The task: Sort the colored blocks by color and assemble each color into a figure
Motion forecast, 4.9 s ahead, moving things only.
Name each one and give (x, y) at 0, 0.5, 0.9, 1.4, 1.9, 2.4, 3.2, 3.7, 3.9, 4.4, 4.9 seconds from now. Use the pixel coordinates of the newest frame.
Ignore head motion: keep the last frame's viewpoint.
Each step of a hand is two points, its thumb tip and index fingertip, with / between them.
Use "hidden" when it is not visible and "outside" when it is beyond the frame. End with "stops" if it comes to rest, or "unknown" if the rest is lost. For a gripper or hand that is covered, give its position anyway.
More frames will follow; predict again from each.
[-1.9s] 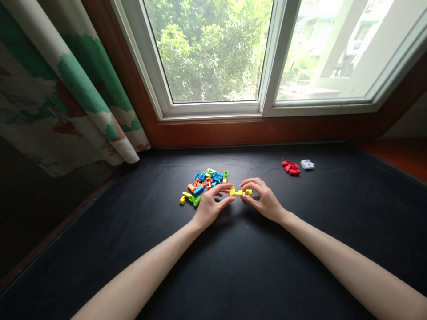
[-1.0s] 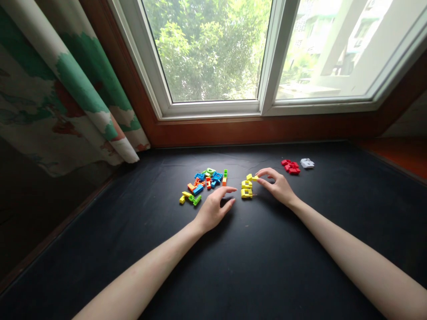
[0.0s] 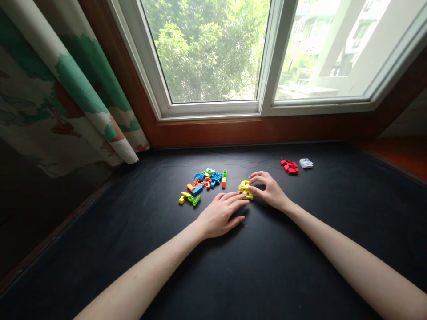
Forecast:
yellow angled block: (184, 197) (184, 197) (184, 197) (184, 197) (184, 197) (184, 198) (229, 185) (242, 187) (243, 187) (249, 183) (255, 184)
left hand: (243, 218)/(251, 204) (243, 218)/(253, 206) (242, 213)/(247, 196) (243, 214)/(246, 196) (213, 195)/(216, 188) (184, 204)/(187, 192) (232, 193)/(230, 182) (240, 191)/(240, 178) (240, 192)/(240, 179) (239, 190)/(237, 177) (241, 195)/(247, 191)
right hand: (249, 187)/(250, 186) (249, 188)/(249, 189) (250, 188)/(248, 190) (251, 185)/(246, 186) (252, 184)/(248, 183) (252, 184)/(248, 183) (253, 182)/(249, 182) (248, 191)/(247, 183) (247, 192)/(244, 183) (251, 188)/(251, 180) (258, 189)/(258, 183)

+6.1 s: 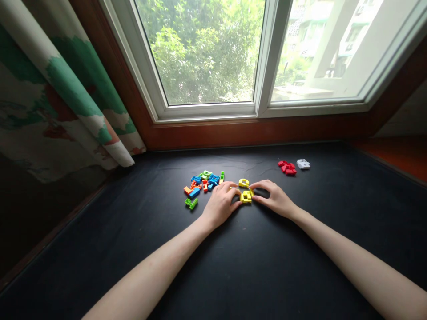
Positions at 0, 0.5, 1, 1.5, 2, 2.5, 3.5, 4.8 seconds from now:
yellow building block: hidden hidden hidden (235, 191) (233, 192) (234, 194) (239, 182) (238, 184)
left hand: (240, 203)/(240, 196) (241, 203)/(240, 195) (242, 203)/(244, 191) (240, 202)/(239, 192) (230, 199)/(237, 188) (230, 195)/(234, 191) (235, 184)/(238, 181) (230, 196)/(235, 184)
right hand: (253, 197)/(250, 190) (255, 192)/(251, 186) (252, 185)/(243, 183) (249, 190)/(243, 187) (247, 200)/(244, 187) (248, 200)/(244, 186) (247, 200)/(245, 186) (252, 192)/(249, 179)

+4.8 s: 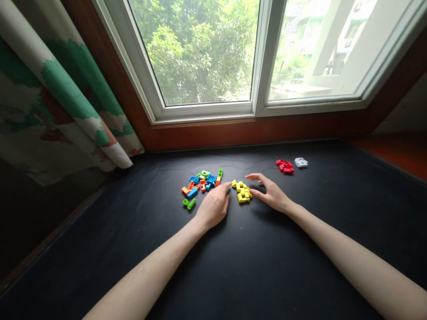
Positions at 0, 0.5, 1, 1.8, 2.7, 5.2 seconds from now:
yellow building block: (241, 186) (241, 186) (241, 186) (247, 186) (307, 181) hidden
yellow square block with hole: (244, 196) (243, 197) (243, 197) (250, 196) (312, 189) hidden
yellow building block: (235, 184) (235, 183) (235, 184) (241, 183) (300, 178) hidden
yellow angled block: (248, 192) (249, 193) (249, 192) (254, 191) (316, 186) hidden
left hand: (227, 196)/(232, 184) (233, 202)/(237, 185) (222, 204)/(230, 194) (218, 207)/(226, 197) stops
right hand: (249, 191)/(247, 179) (247, 200)/(242, 183) (245, 201)/(237, 179) (252, 200)/(241, 181) (313, 191)/(301, 175) unknown

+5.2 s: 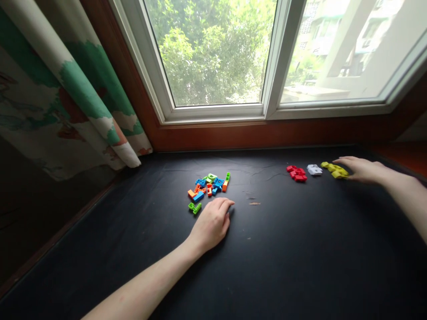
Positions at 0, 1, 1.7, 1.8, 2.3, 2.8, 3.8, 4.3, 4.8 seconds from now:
orange T-shaped block: (198, 189) (198, 189) (198, 189) (198, 189) (197, 188) (200, 190) (232, 205) (234, 217) (237, 222)
left hand: (226, 214)/(236, 205) (227, 214)/(237, 209) (205, 196)/(198, 181) (207, 197)/(201, 182) (200, 194)/(198, 185) (202, 195)/(203, 187) (222, 211)/(232, 203) (233, 218)/(234, 216) (235, 219)/(234, 218)

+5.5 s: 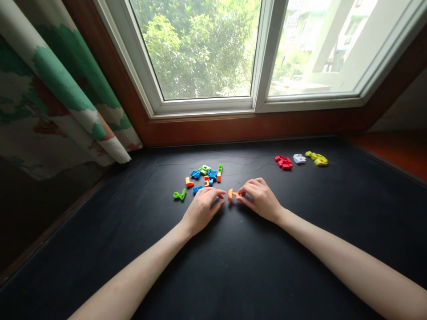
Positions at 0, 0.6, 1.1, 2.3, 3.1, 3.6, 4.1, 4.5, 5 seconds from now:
orange building block: (189, 182) (189, 182) (189, 182) (208, 185) (233, 200) (233, 202) (233, 203) (241, 187) (245, 183)
left hand: (222, 201)/(226, 195) (214, 194)/(215, 187) (215, 196)/(217, 189) (207, 189)/(209, 181) (229, 206)/(229, 194) (231, 204)/(228, 188) (231, 205)/(228, 195) (227, 200)/(230, 192) (233, 210)/(240, 196)
right hand: (237, 197)/(240, 197) (239, 195)/(244, 193) (239, 196)/(243, 195) (241, 192)/(241, 192) (235, 202)/(233, 197) (234, 202)/(235, 200) (234, 202)/(237, 200) (244, 189)/(244, 188) (248, 186)/(247, 183)

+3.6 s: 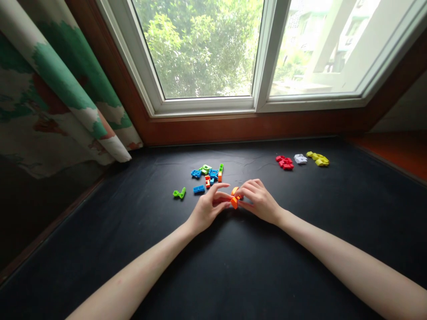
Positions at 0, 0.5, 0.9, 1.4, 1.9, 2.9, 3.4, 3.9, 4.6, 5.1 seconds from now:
orange building block: (234, 202) (234, 203) (243, 186) (246, 183) hidden hidden (244, 181) stops
orange building block: (207, 181) (207, 181) (207, 181) (207, 181) (207, 181) (220, 187) (228, 198) (234, 195) stops
left hand: (232, 204)/(229, 188) (232, 204)/(229, 195) (228, 200)/(231, 192) (234, 210)/(241, 196) (223, 197)/(228, 190) (224, 194)/(224, 180) (233, 207)/(227, 197) (229, 200)/(232, 194) stops
right hand: (235, 201)/(237, 199) (235, 202)/(238, 200) (245, 188)/(245, 188) (249, 186)/(248, 182) (241, 196)/(239, 191) (242, 194)/(239, 194) (232, 201)/(233, 203) (237, 199)/(237, 199) stops

